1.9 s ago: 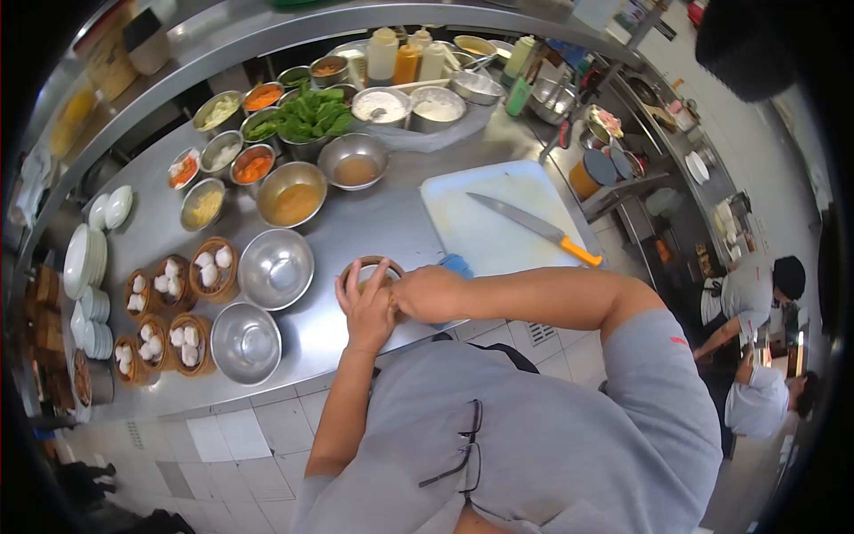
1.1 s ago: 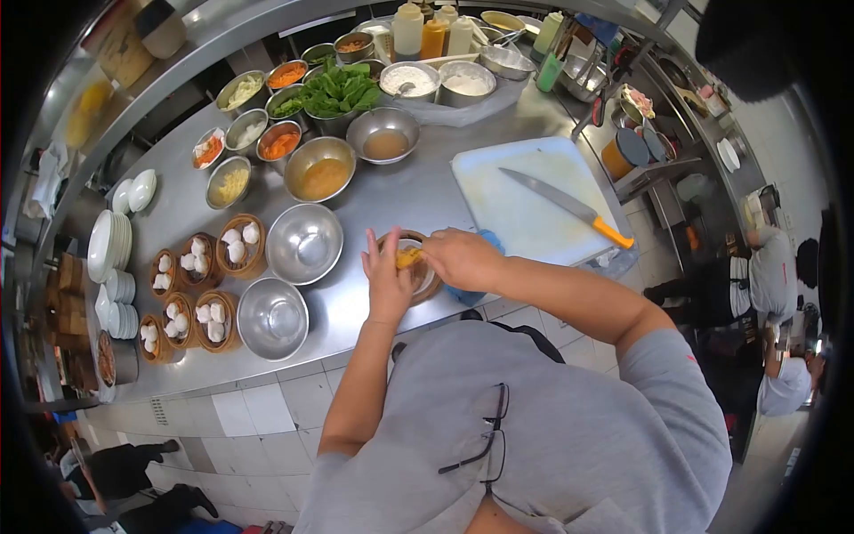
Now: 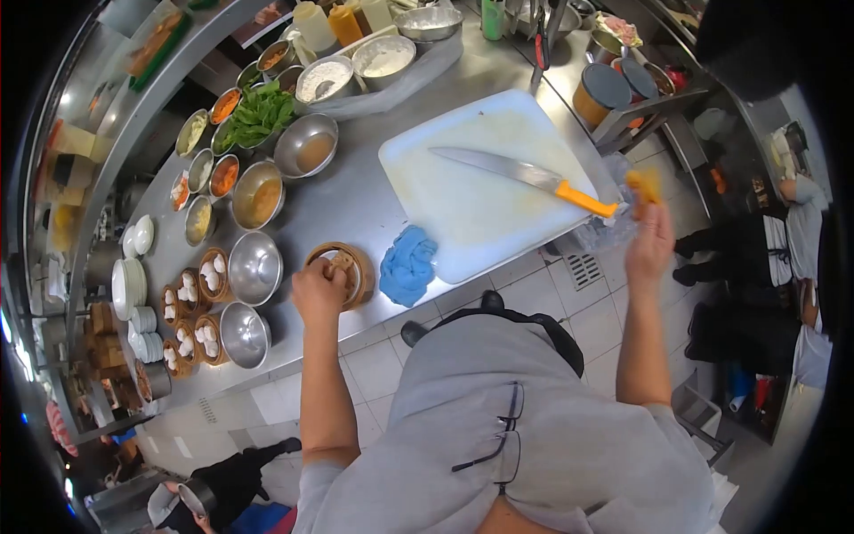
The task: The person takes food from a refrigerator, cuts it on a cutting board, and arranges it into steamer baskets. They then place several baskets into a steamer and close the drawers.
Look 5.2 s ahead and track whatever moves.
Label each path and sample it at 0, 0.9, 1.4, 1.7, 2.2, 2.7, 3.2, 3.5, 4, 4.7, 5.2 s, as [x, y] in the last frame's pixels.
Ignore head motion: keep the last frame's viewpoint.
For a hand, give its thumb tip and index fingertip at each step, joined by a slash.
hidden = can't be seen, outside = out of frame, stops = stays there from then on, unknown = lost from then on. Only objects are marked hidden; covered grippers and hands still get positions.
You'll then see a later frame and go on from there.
blue cloth: [407, 264] [407, 264] [407, 264] [407, 264] [407, 264] [400, 273] [380, 246] [402, 336] [414, 267] [391, 248] [391, 248]
left hand: [337, 270]/[328, 259] [333, 271]/[322, 256] [337, 279]/[318, 269] [324, 283]/[311, 278] [310, 284]/[305, 269] [312, 301]/[298, 275] [409, 323]/[391, 312] [374, 320]/[401, 304] [397, 277]/[391, 263] [178, 206]/[173, 202] [191, 200]/[192, 199]
right hand: [650, 202]/[636, 192] [647, 199]/[662, 200] [414, 271]/[400, 252] [333, 289]/[315, 271] [346, 279]/[337, 255] [393, 279]/[386, 262] [383, 258]/[372, 241] [406, 337]/[395, 318] [407, 283]/[394, 250] [361, 284]/[362, 252] [356, 276]/[364, 249]

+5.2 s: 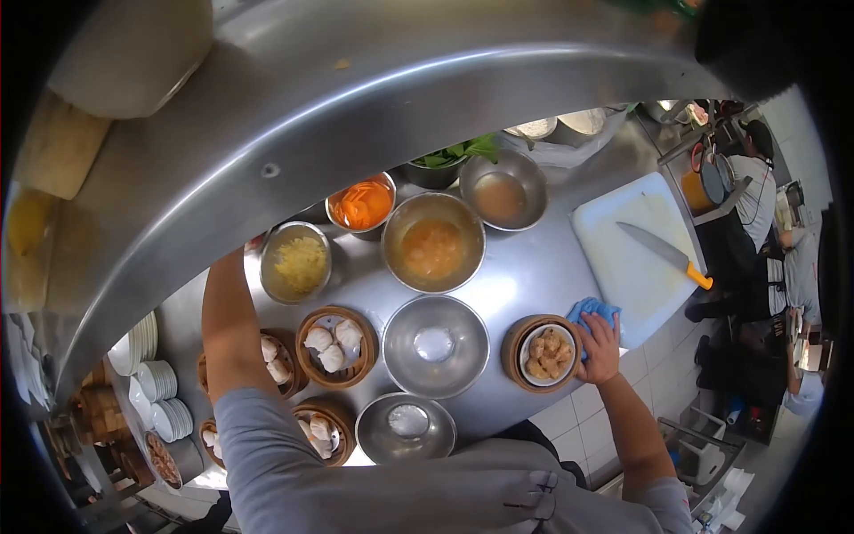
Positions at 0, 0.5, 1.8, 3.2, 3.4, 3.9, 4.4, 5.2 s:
pinch of shredded carrot: hidden [245, 225] [546, 351] stops
left hand: [261, 221]/[261, 218] [241, 226]/[238, 220] [561, 351]/[560, 340] [365, 271]/[363, 265] [541, 341]/[540, 330] [577, 364]/[576, 354] [631, 419]/[632, 410] [249, 489]/[243, 481]
right hand: [570, 351]/[578, 323] [573, 354]/[580, 325] [587, 357]/[591, 332] [586, 355]/[590, 329] [586, 355]/[591, 330] [586, 357]/[592, 333] [625, 378]/[606, 377] [559, 442]/[563, 431]

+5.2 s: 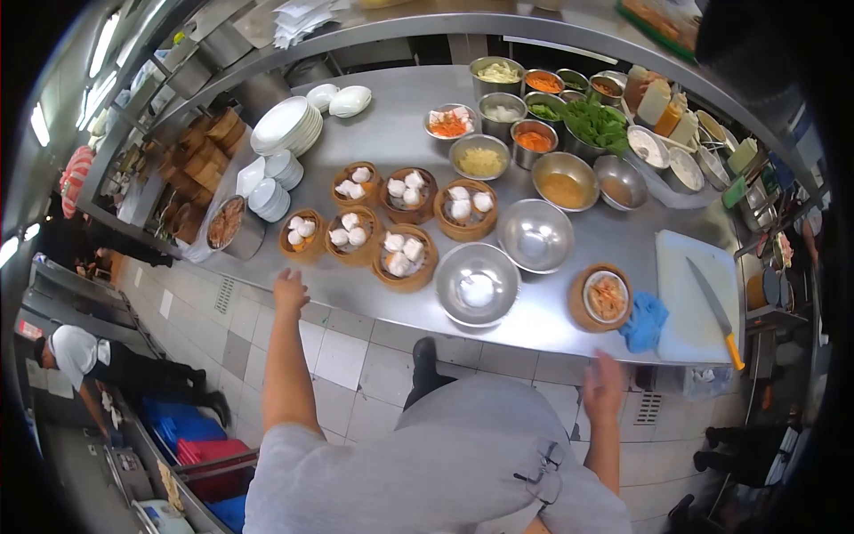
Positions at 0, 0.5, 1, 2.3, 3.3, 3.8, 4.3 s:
bamboo steamer basket of dumplings: [302, 234] [290, 219] [339, 221] hidden hidden hidden hidden
bamboo steamer basket of dumplings: [403, 256] [403, 256] [412, 260] [374, 234] hidden hidden [373, 272]
bamboo steamer basket of dumplings: [355, 184] [355, 184] [355, 184] [360, 187] [365, 224] [376, 234] [396, 239]
left hand: [297, 270]/[294, 267] [271, 220]/[271, 221] [317, 215]/[321, 211] [344, 171]/[345, 176] [332, 198]/[341, 194] [329, 200]/[363, 211] [387, 206]/[389, 192]
right hand: [588, 369]/[598, 350] [392, 299]/[395, 275] [407, 293]/[413, 275] [363, 265]/[373, 233] [406, 225]/[411, 237] [416, 229]/[408, 235] [440, 234]/[464, 220]

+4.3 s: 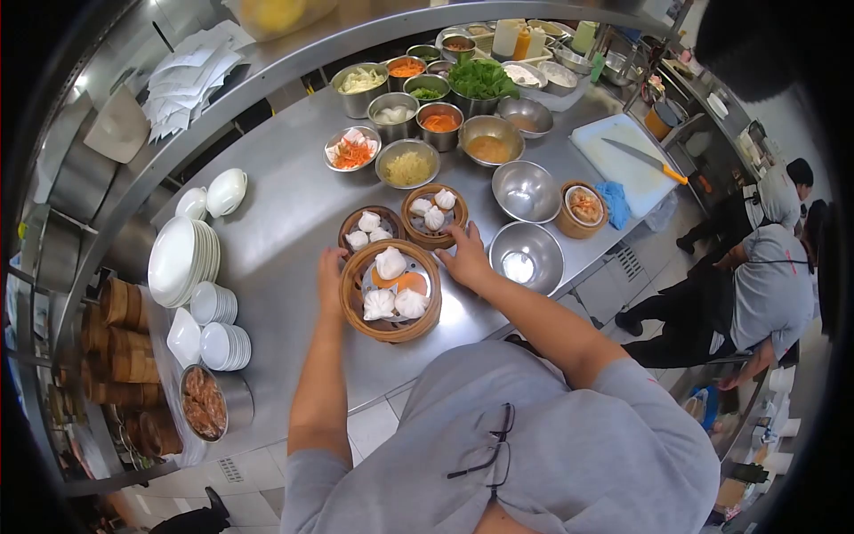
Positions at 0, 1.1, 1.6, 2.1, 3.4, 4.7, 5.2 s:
bamboo steamer basket with dish of meat: [580, 208] [580, 208] [580, 208] [580, 208] [587, 210] [352, 244] [378, 259]
pinch of shredded carrot: [584, 204] [584, 204] [584, 204] [584, 204] [590, 206] [350, 240] [380, 251]
bamboo steamer basket of dumplings: [395, 332] hidden hidden hidden [389, 294] hidden hidden
bamboo steamer basket of dumplings: [391, 287] [391, 287] hidden hidden [358, 300] hidden hidden
dark bamboo steamer basket of dumplings: [368, 230] [376, 269] [356, 318] hidden [359, 289] hidden hidden
bamboo steamer basket of dumplings: [435, 214] [458, 161] [388, 251] [371, 262] [328, 286] [400, 302] [377, 286]
left hand: [360, 264]/[350, 249] [364, 341]/[342, 307] [374, 336]/[344, 298] [365, 348]/[324, 269] [342, 328]/[332, 307] [316, 316]/[343, 299] [336, 306]/[362, 297]
right hand: [438, 251]/[448, 224] [497, 213]/[507, 177] [443, 305]/[441, 264] [426, 316]/[417, 239] [589, 236]/[603, 220] [418, 304]/[419, 236] [462, 273]/[429, 194]

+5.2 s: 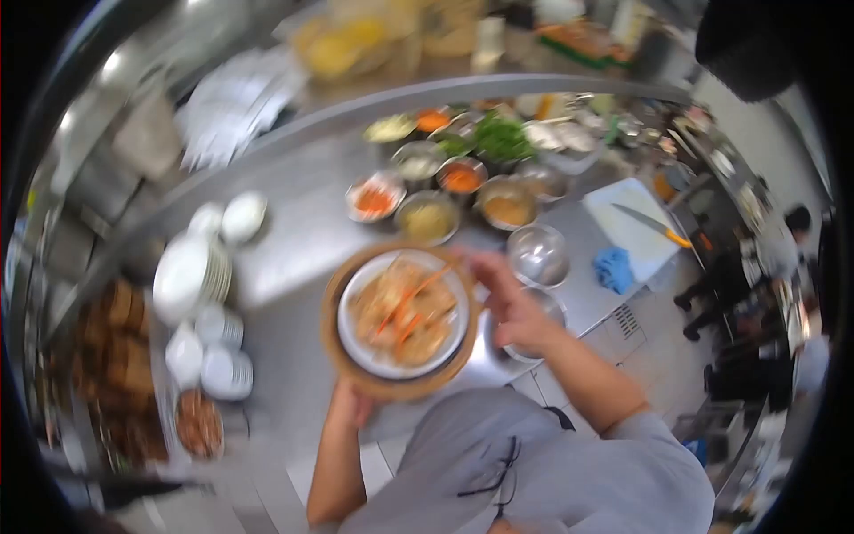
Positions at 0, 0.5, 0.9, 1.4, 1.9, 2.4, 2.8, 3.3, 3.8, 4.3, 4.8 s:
bamboo steamer basket with dish of meat: [400, 318] [372, 312] [415, 306] [691, 300] [735, 286] [764, 255] [761, 228] [752, 186] [725, 142] [696, 102] [657, 72]
pinch of shredded carrot: [404, 311] [368, 308] [411, 297] [698, 286] [736, 278] [765, 255] [762, 227] [754, 186] [727, 141] [696, 100] [657, 69]
bamboo steamer basket of dumplings: hidden [431, 363] [468, 378] [645, 366] hidden hidden hidden hidden hidden hidden hidden
bamboo steamer basket of dumplings: hidden [442, 370] [482, 387] [650, 376] hidden hidden hidden hidden hidden hidden hidden
bamboo steamer basket of dumplings: hidden [419, 354] [452, 367] [639, 355] hidden hidden hidden hidden hidden hidden hidden
bamboo steamer basket of dumplings: hidden [405, 343] [433, 351] [634, 340] hidden hidden hidden hidden hidden hidden hidden
dark bamboo steamer basket of dumplings: hidden [392, 333] [414, 334] [630, 324] hidden hidden hidden hidden hidden hidden hidden
bamboo steamer basket of dumplings: [397, 342] [379, 324] [398, 321] [628, 312] hidden hidden hidden hidden hidden hidden hidden
left hand: [352, 354]/[376, 347] [372, 350]/[403, 337] [408, 383]/[418, 348] [623, 359]/[608, 341] [706, 299]/[698, 300] [754, 247]/[753, 255] [756, 231]/[753, 242] [744, 181]/[739, 193] [723, 143]/[717, 154] [699, 120]/[694, 125] [653, 94]/[647, 97]
right hand: [489, 347]/[460, 266] [461, 379]/[435, 314] [508, 395]/[469, 324] [672, 386]/[649, 316] [742, 345]/[727, 306] [769, 282]/[759, 270] [769, 255]/[754, 247] [755, 207]/[743, 204] [730, 163]/[722, 161] [705, 126]/[691, 116] [672, 85]/[653, 80]

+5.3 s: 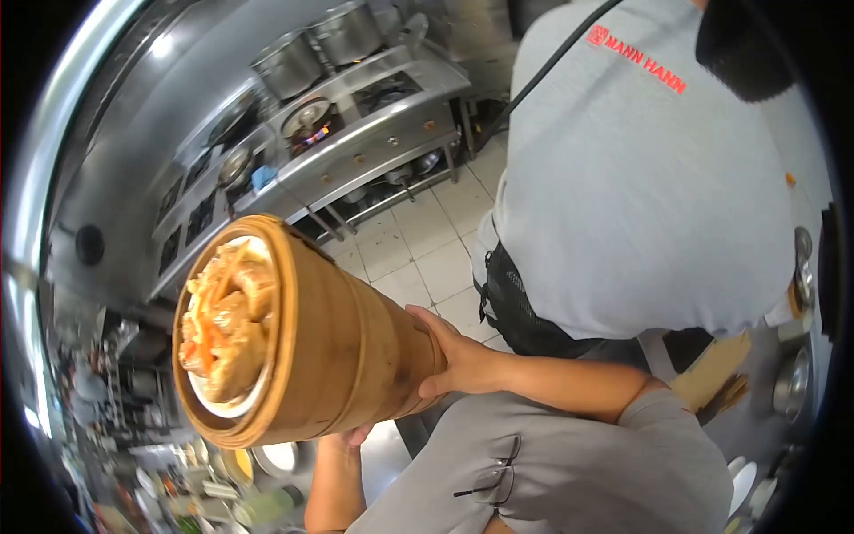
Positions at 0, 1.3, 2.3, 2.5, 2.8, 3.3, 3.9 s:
bamboo steamer basket with dish of meat: [233, 330] [333, 49] [404, 18] [411, 16] stops
pinch of shredded carrot: [205, 328] [317, 59] [397, 39] [409, 35] [424, 29] [417, 26] [415, 7]
bamboo steamer basket of dumplings: [407, 363] [382, 124] hidden hidden hidden hidden [435, 56]
bamboo steamer basket of dumplings: [428, 363] [391, 140] hidden hidden hidden hidden [441, 68]
bamboo steamer basket of dumplings: [380, 359] [373, 112] hidden hidden hidden hidden [431, 47]
bamboo steamer basket of dumplings: [346, 354] [362, 95] hidden hidden hidden hidden [427, 37]
dark bamboo steamer basket of dumplings: [310, 346] [352, 81] hidden hidden hidden hidden [423, 29]
bamboo steamer basket of dumplings: [282, 339] [344, 68] hidden hidden hidden hidden [420, 21]
left hand: [333, 375]/[362, 362] [353, 105]/[369, 114] [397, 53]/[409, 61] [405, 47]/[416, 55] [411, 49]/[421, 56] [414, 47]/[417, 59] [434, 96]/[429, 108]
right hand: [416, 395]/[409, 308] [366, 117]/[405, 100] [434, 54]/[436, 46] [435, 53]/[433, 43] [440, 47]/[432, 47] [445, 48]/[436, 48] [446, 3]/outside

